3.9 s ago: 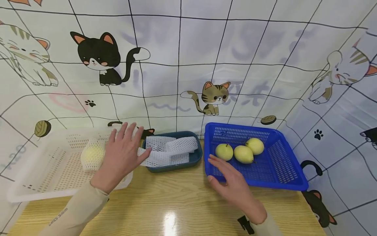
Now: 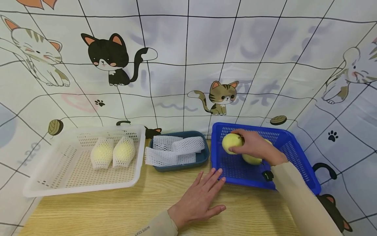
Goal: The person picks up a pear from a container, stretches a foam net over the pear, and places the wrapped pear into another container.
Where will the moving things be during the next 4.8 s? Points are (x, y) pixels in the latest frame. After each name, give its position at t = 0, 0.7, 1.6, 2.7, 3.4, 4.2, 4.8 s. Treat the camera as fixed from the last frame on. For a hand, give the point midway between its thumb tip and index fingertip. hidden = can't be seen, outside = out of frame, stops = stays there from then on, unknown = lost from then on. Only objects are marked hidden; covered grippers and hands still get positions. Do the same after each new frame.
yellow-green pear: (232, 144) (229, 150) (196, 184) (185, 193) stops
left hand: (227, 193) (188, 169) (168, 170) (166, 170) (175, 159) (178, 145) (176, 138)
right hand: (233, 141) (230, 145) (195, 181) (183, 190) (188, 186) (196, 179) (198, 176)

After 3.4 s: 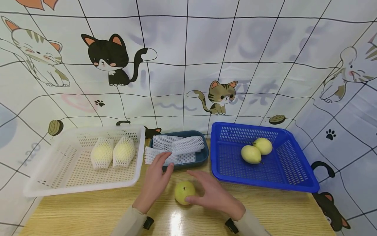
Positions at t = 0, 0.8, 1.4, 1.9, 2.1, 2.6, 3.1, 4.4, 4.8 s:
white foam net sleeve: (188, 145) (188, 144) (186, 146) (184, 146) (186, 152) (190, 168) (191, 174) (187, 179) (186, 182)
left hand: (175, 158) (178, 144) (176, 138) (170, 137) (171, 141) (175, 151) (180, 163) (186, 172) (188, 172)
right hand: (188, 185) (196, 178) (198, 175) (204, 171) (210, 168) (222, 156) (203, 162) (196, 161) (191, 166)

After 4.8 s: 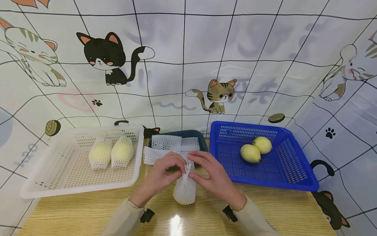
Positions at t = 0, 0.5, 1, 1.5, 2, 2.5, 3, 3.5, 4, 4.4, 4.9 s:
white foam net sleeve: (185, 182) (185, 184) (184, 182) (182, 185) (183, 180) (184, 184) (183, 189) stops
left hand: (187, 172) (184, 169) (185, 165) (179, 163) (179, 166) (177, 169) (178, 175) (178, 177) (177, 179) stops
right hand: (190, 166) (193, 172) (197, 169) (199, 163) (198, 165) (194, 173) (193, 178) (194, 179) stops

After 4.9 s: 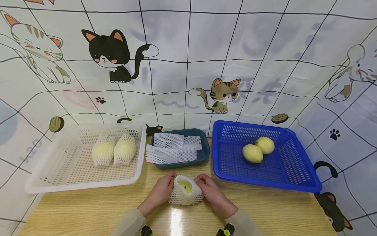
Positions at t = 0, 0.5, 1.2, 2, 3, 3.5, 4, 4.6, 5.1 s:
yellow-green pear: (187, 190) (187, 190) (186, 191) (186, 192) (185, 191) (185, 190) (186, 182) (180, 175) (180, 173)
white foam net sleeve: (186, 190) (185, 190) (186, 192) (186, 194) (186, 191) (186, 190) (186, 181) (181, 175) (180, 173)
left hand: (179, 179) (176, 180) (175, 186) (176, 191) (188, 190) (187, 192) (186, 181) (181, 172) (181, 168)
right hand: (198, 180) (199, 184) (198, 184) (197, 187) (189, 191) (190, 191) (192, 180) stops

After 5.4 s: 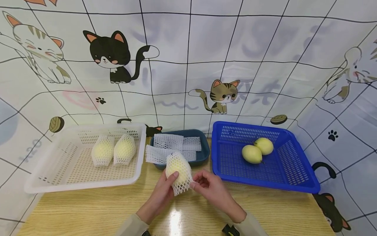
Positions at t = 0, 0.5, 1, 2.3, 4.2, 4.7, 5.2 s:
yellow-green pear: (178, 172) (171, 169) (143, 152) (98, 137) hidden hidden (80, 156)
white foam net sleeve: (178, 173) (171, 171) (144, 153) (99, 138) hidden hidden (80, 157)
left hand: (179, 168) (173, 166) (146, 151) (101, 136) unknown
right hand: (193, 183) (196, 173) (176, 175) (138, 187) stops

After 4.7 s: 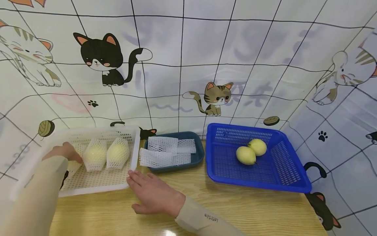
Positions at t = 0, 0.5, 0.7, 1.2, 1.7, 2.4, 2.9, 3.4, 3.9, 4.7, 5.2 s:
right hand: (132, 193) (134, 191) (140, 188) (165, 175) (198, 161) (225, 152) (238, 152) (245, 146) (242, 146) (243, 152) (244, 153)

